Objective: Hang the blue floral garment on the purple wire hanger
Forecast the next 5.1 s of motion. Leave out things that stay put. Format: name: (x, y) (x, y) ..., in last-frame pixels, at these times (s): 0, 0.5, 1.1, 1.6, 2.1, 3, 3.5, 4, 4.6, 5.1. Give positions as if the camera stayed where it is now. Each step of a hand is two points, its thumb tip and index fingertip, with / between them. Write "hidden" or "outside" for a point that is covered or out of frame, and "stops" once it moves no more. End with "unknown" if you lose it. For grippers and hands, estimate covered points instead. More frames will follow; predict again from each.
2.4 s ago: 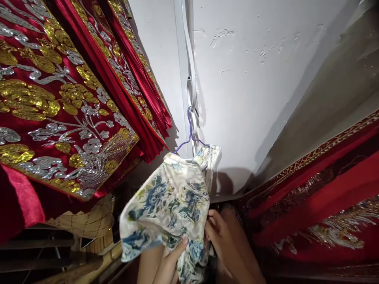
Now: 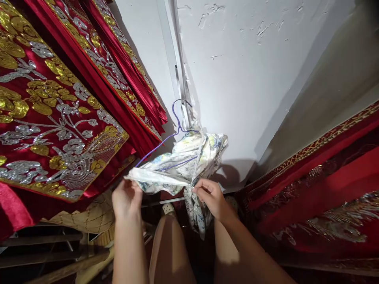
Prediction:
blue floral garment: (188, 167) (203, 205) (198, 239) (192, 203) (181, 197) (202, 189) (201, 191) (191, 186) (159, 246) (184, 184)
purple wire hanger: (179, 144) (179, 144) (179, 144) (179, 144) (179, 144) (179, 144) (182, 141) (150, 150) (140, 199) (198, 132)
right hand: (195, 189)/(199, 196) (222, 212)/(228, 223) (194, 208)/(201, 220) (204, 162)/(196, 153) (208, 166)/(219, 172) (245, 157)/(255, 164) unknown

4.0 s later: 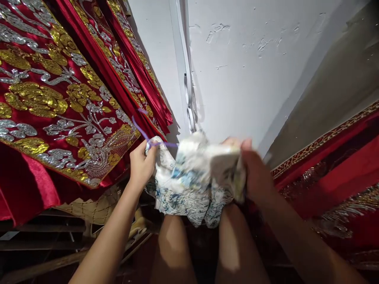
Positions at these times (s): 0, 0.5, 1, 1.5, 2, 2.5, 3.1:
blue floral garment: (195, 180) (165, 231) (187, 180) (176, 188) (180, 190) (192, 183) (188, 178)
purple wire hanger: (163, 145) (154, 186) (204, 133) (193, 146) (194, 145) (194, 141) (194, 141)
left hand: (157, 144)/(156, 154) (174, 150)/(186, 172) (140, 183)/(168, 173) (187, 209)/(183, 199) (185, 210)/(179, 200) (204, 221)/(203, 222) (196, 211)/(199, 214)
right hand: (243, 144)/(219, 152) (203, 200)/(196, 174) (230, 162)/(237, 142) (208, 201)/(209, 204) (206, 207)/(208, 219) unknown

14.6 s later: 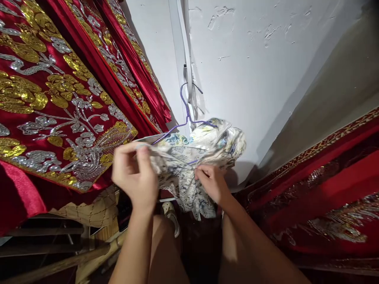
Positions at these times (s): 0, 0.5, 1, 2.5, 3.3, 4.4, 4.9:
blue floral garment: (194, 162) (207, 182) (215, 221) (203, 179) (209, 167) (190, 186) (183, 185)
purple wire hanger: (189, 133) (189, 133) (189, 133) (189, 133) (185, 114) (207, 131) (199, 139)
left hand: (143, 149)/(145, 149) (168, 183)/(168, 185) (220, 212)/(225, 210) (149, 177)/(153, 176) (150, 138)/(154, 133) unknown
right hand: (197, 172)/(199, 182) (222, 195)/(225, 208) (214, 189)/(205, 203) (224, 135)/(214, 129) (265, 107)/(254, 118) (238, 166)/(248, 129) (200, 219)/(190, 208)

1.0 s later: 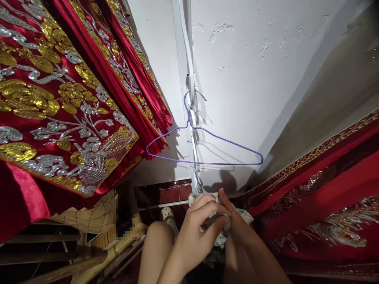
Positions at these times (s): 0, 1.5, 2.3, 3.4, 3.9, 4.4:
blue floral garment: (218, 225) (205, 183) (211, 171) (192, 190) (185, 189) (181, 191)
purple wire hanger: (195, 144) (195, 144) (187, 119) (208, 135) (200, 143) (195, 148)
left hand: (223, 215)/(228, 214) (150, 181)/(155, 180) (153, 143)/(156, 137) unknown
right hand: (216, 193)/(207, 207) (225, 139)/(215, 134) (263, 114)/(253, 123) (239, 170)/(248, 134) (203, 223)/(193, 212) (199, 215)/(206, 231)

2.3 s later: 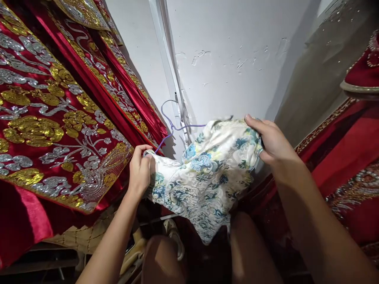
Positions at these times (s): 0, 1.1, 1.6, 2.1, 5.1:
blue floral garment: (204, 177) (190, 198) (182, 197) (180, 200) (202, 231)
purple wire hanger: (179, 133) (200, 145) (194, 151) (190, 157) (195, 156)
right hand: (243, 123)/(238, 131) (231, 174)/(235, 140) (200, 228)/(190, 218) (199, 222)/(208, 239) (208, 189)/(203, 182)

